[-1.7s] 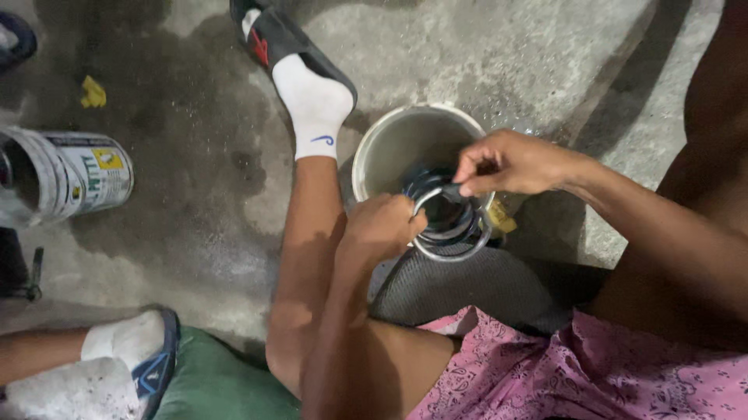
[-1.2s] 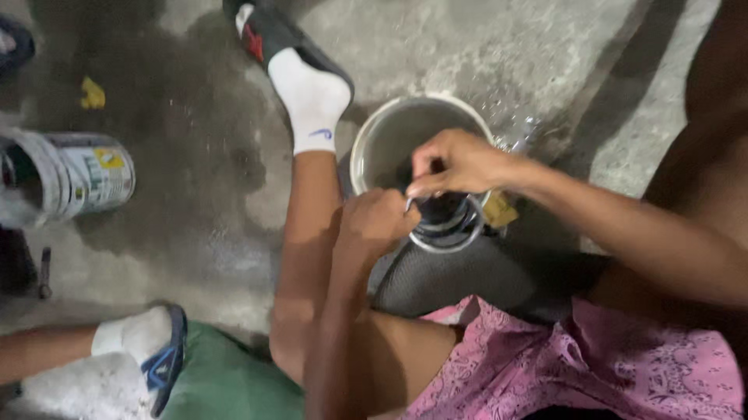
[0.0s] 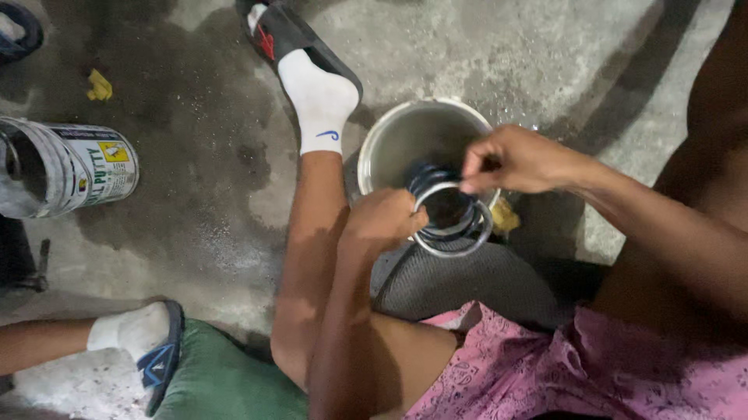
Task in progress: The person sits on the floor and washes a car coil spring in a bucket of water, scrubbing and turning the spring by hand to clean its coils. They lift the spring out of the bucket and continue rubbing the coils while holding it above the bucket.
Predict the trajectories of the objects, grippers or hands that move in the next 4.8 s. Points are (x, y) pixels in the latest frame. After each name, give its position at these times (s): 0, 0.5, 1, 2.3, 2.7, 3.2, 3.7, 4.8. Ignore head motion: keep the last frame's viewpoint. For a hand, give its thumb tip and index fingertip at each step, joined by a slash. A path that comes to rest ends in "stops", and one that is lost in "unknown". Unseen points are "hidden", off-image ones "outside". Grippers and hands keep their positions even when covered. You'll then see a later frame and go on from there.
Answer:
metal coil spring: (446, 213) (445, 216) (444, 220) (454, 214) (465, 199) (475, 196) (470, 203) (467, 198)
small dark piece of sandpaper: (465, 184) (440, 187) (414, 198) (447, 182) (462, 174) (449, 182) (429, 194) (471, 162)
left hand: (424, 214)/(406, 221) (421, 214)/(405, 217) (421, 215)/(404, 218) (431, 210)/(412, 218) (446, 214)/(427, 233) (454, 203)/(442, 223) (450, 209)/(435, 228) (449, 212)/(431, 231)
right hand: (459, 194)/(461, 191) (440, 195)/(442, 190) (428, 200)/(427, 192) (448, 192)/(448, 189) (464, 178)/(460, 174) (457, 183)/(444, 177) (444, 195)/(439, 188) (478, 172)/(472, 172)

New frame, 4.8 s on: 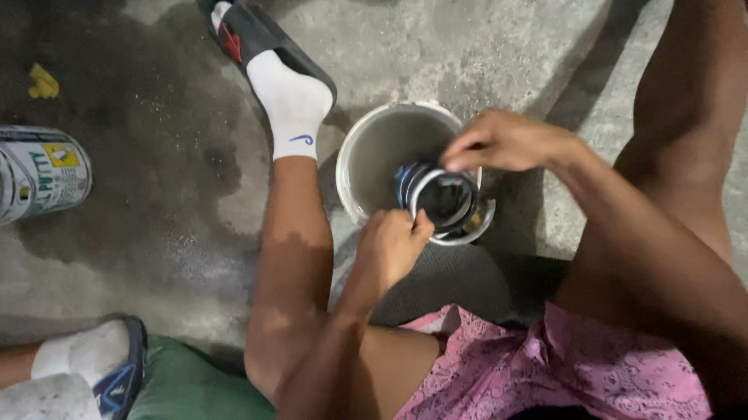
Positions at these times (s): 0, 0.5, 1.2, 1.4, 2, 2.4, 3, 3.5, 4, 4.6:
metal coil spring: (444, 199) (442, 204) (435, 201) (429, 204) (423, 211) (408, 215) (418, 218) (422, 220) (425, 222) (423, 216)
small dark piece of sandpaper: (448, 165) (428, 182) (464, 182) (443, 179) (444, 192) (426, 192) (397, 192) (395, 201) (401, 204) (421, 188)
left hand: (427, 214)/(410, 234) (423, 217)/(407, 235) (422, 217)/(402, 236) (418, 223)/(395, 241) (413, 185)/(401, 193) (391, 204)/(375, 210) (393, 202)/(383, 212) stops
right hand: (455, 174)/(449, 174) (440, 184)/(430, 180) (463, 187)/(455, 175) (452, 188)/(447, 177) (446, 200)/(443, 189) (420, 155)/(418, 154) (409, 196)/(399, 185) (401, 195)/(401, 194) (405, 196)/(410, 195) (419, 196)/(420, 200)

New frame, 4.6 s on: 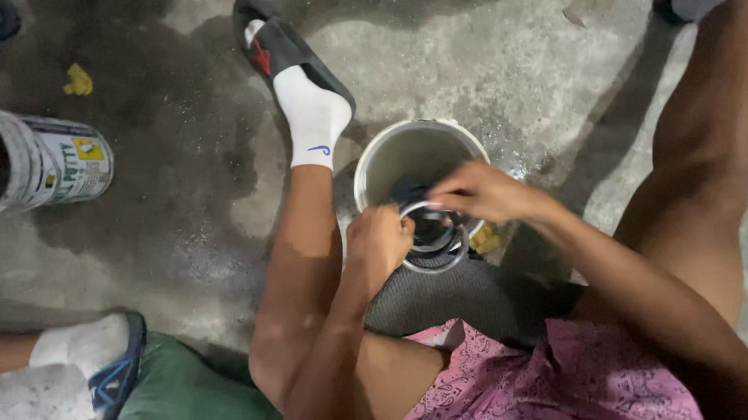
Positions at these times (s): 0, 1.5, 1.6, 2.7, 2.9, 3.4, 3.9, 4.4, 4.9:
metal coil spring: (430, 230) (424, 224) (423, 224) (412, 210) (415, 209) (414, 207) (426, 214) (436, 221) (429, 220)
small dark piece of sandpaper: (431, 202) (455, 212) (446, 207) (431, 155) (432, 167) (386, 168) (452, 185) (456, 193) (399, 191)
left hand: (406, 219)/(395, 223) (404, 213)/(396, 212) (401, 213)/(395, 212) (391, 184)/(379, 191) (389, 185)/(379, 196) (385, 199)/(374, 196) (397, 202)/(391, 210) (408, 208)/(396, 219) (396, 210)/(389, 220)
right hand: (429, 210)/(429, 214) (456, 214)/(450, 209) (446, 212)/(441, 206) (431, 165)/(427, 163) (437, 170)/(428, 166) (397, 170)/(387, 159) (449, 192)/(440, 184) (458, 196)/(450, 189) (409, 193)/(404, 190)

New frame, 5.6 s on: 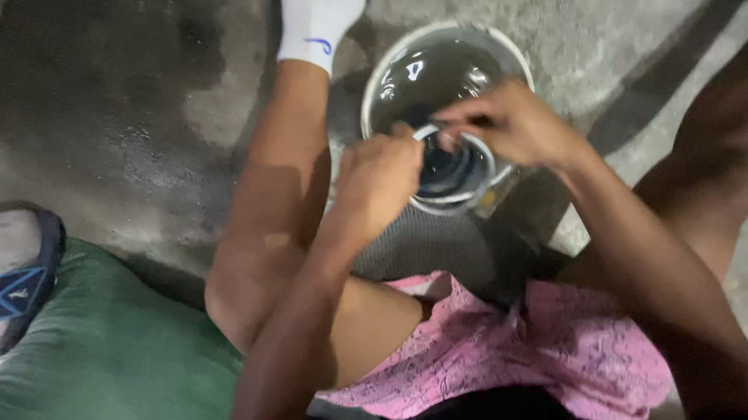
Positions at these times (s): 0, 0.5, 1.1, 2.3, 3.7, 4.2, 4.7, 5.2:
metal coil spring: (448, 166) (450, 166) (449, 161) (453, 169) (396, 87) (446, 90) (496, 100) (508, 101)
small dark piece of sandpaper: (439, 123) (457, 129) (477, 134) (451, 131) hidden (502, 96) (560, 131) (525, 120)
left hand: (419, 143)/(402, 149) (416, 144)/(404, 152) (412, 147)/(405, 151) (422, 148)/(411, 156) (379, 60)/(380, 43) (436, 58)/(431, 44) (487, 73)/(493, 53) (493, 67)/(505, 56)
right hand: (454, 133)/(441, 121) (462, 136)/(450, 127) (481, 144)/(468, 137) (459, 140)/(444, 135) (440, 107)/(440, 106) (491, 110)/(481, 93) (555, 128)/(556, 94) (515, 114)/(525, 88)

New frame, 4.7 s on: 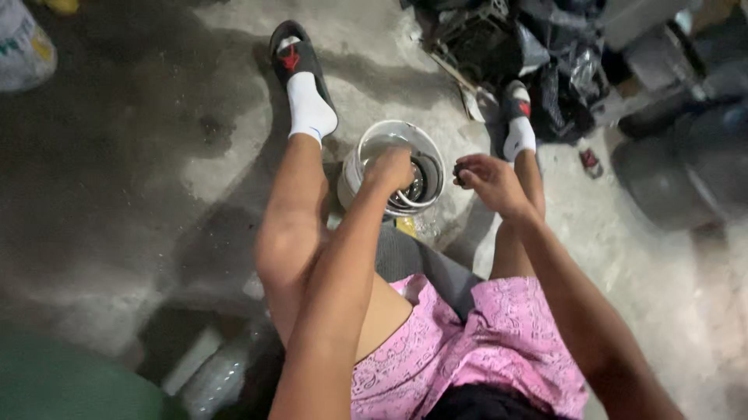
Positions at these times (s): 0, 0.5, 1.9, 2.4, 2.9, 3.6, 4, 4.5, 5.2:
metal coil spring: (415, 183) (423, 180) (432, 172) (429, 169) (429, 180) (433, 182) (437, 174) (434, 174) (424, 181)
small dark piece of sandpaper: (459, 175) (441, 169) (449, 176) (446, 163) (435, 153) (437, 156) (451, 181) (449, 166) (440, 181)
left hand: (409, 165)/(409, 158) (413, 158)/(416, 158) (419, 153)/(419, 155) (412, 152)/(410, 149) (418, 153)/(419, 155) (428, 155)/(429, 154) (423, 152)/(424, 153) (421, 153)/(421, 152) (416, 153)/(415, 152)
right hand: (457, 172)/(452, 157) (436, 165)/(437, 155) (445, 167)/(451, 176) (439, 164)/(446, 173) (432, 156)/(443, 156) (438, 160)/(444, 157) (445, 172)/(444, 185) (442, 165)/(441, 181) (441, 172)/(436, 190)

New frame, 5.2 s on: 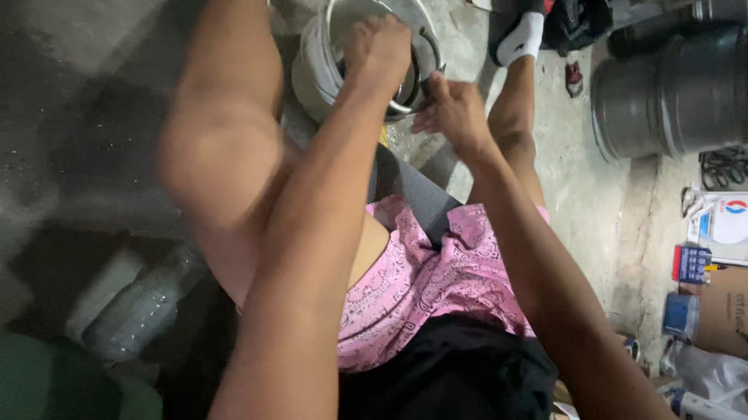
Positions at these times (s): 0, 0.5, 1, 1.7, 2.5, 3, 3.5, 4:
metal coil spring: (408, 77) (393, 82) (361, 80) (359, 75) (367, 76) (368, 73) (368, 68) (370, 67)
small dark piece of sandpaper: (432, 79) (422, 50) (376, 36) (380, 26) (401, 52) (407, 40) (396, 90) (394, 98)
left hand: (403, 35)/(401, 34) (390, 40)/(393, 42) (361, 33)/(364, 28) (361, 36)/(347, 33) (366, 35)/(364, 36) (366, 32)/(363, 35) (366, 29)/(364, 32) (363, 30)/(360, 28)
right hand: (436, 66)/(424, 92) (417, 46)/(426, 62) (385, 46)/(392, 53) (381, 39)/(388, 38) (398, 42)/(403, 58) (397, 45)/(402, 46) (394, 63)/(380, 89) (400, 71)/(376, 98)

